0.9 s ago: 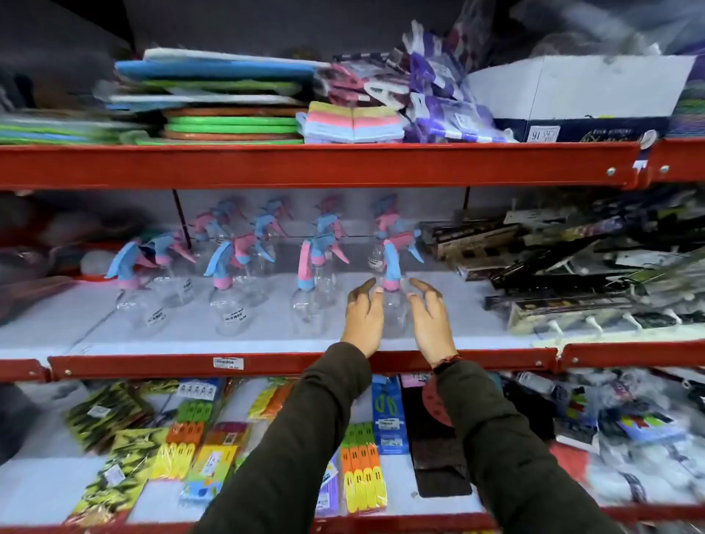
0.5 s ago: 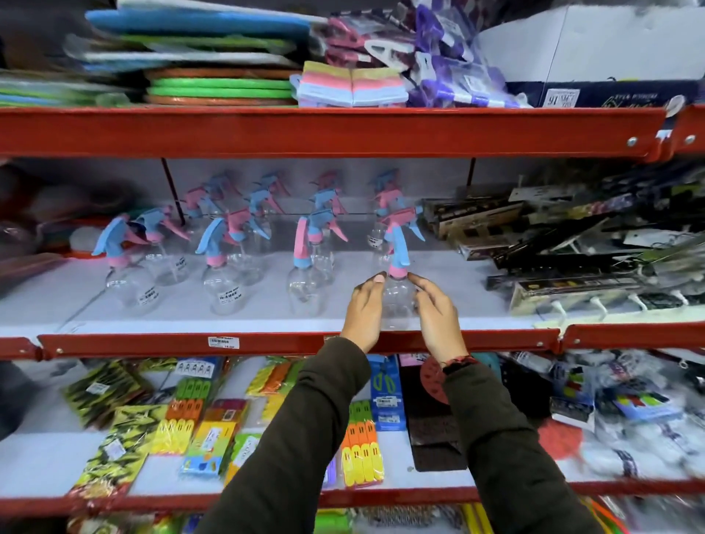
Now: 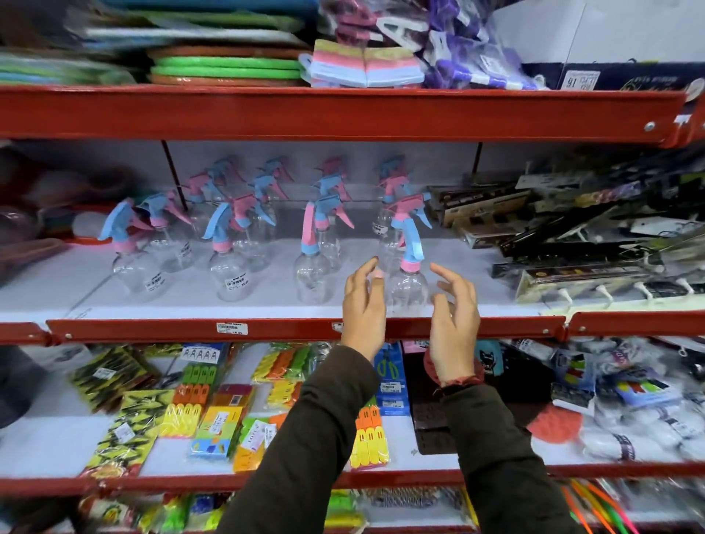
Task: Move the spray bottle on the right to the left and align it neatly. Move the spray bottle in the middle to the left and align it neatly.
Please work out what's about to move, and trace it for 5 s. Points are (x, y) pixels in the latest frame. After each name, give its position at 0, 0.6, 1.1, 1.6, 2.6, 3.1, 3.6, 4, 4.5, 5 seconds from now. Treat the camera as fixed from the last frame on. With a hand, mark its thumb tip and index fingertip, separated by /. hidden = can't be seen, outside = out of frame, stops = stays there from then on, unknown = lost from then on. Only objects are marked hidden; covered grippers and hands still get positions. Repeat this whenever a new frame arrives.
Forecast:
clear spray bottle with pink head and blue collar: (311, 259) (308, 258) (309, 273) (284, 268) (320, 271) stops
clear spray bottle with blue head and pink trigger: (226, 257) (226, 257) (226, 257) (226, 257) (226, 257) (226, 257) (219, 272) stops
clear spray bottle with blue head and pink trigger: (131, 257) (131, 257) (131, 257) (131, 257) (131, 257) (131, 257) (131, 257) (131, 257) (128, 256) (109, 273)
left hand: (376, 274)/(377, 258) (280, 239)/(308, 248) (281, 246)/(322, 261) (192, 260)/(228, 253) (288, 265)/(301, 266) (182, 247)/(197, 247) (173, 264)/(211, 268) (111, 268)/(156, 260) (63, 235)/(112, 246) (44, 262)/(99, 267)
right hand: (438, 296)/(430, 266) (324, 269)/(318, 252) (334, 283)/(321, 267) (275, 295)/(285, 258) (328, 295)/(336, 267) (240, 277)/(242, 255) (226, 288)/(219, 271) (213, 306)/(202, 277) (132, 271)/(131, 259) (112, 287)/(109, 274)

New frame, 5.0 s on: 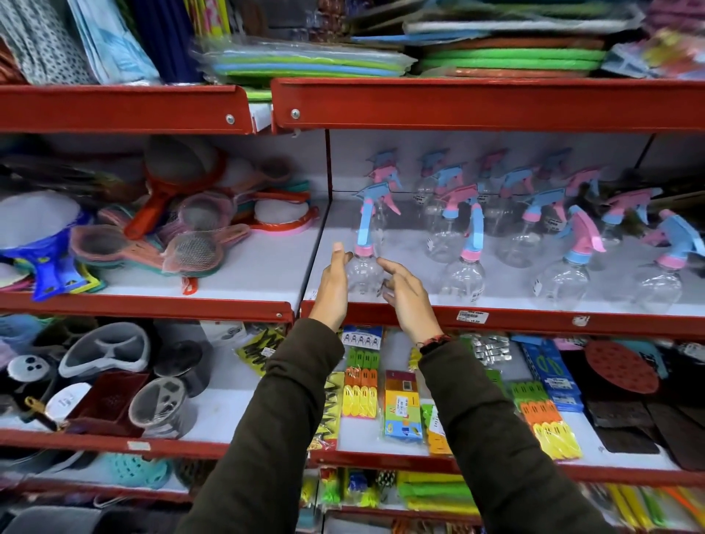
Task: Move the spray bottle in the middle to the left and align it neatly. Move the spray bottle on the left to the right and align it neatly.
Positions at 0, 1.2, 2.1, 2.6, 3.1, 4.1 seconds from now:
left hand: (340, 247)/(359, 254) (346, 242)/(349, 251) (472, 259)/(464, 261) (472, 260)/(461, 258) (482, 262)/(460, 250) (582, 258)/(564, 258)
right hand: (392, 273)/(374, 260) (388, 285)/(380, 264) (499, 285)/(488, 267) (500, 289)/(491, 268) (536, 297)/(518, 270) (612, 313)/(592, 284)

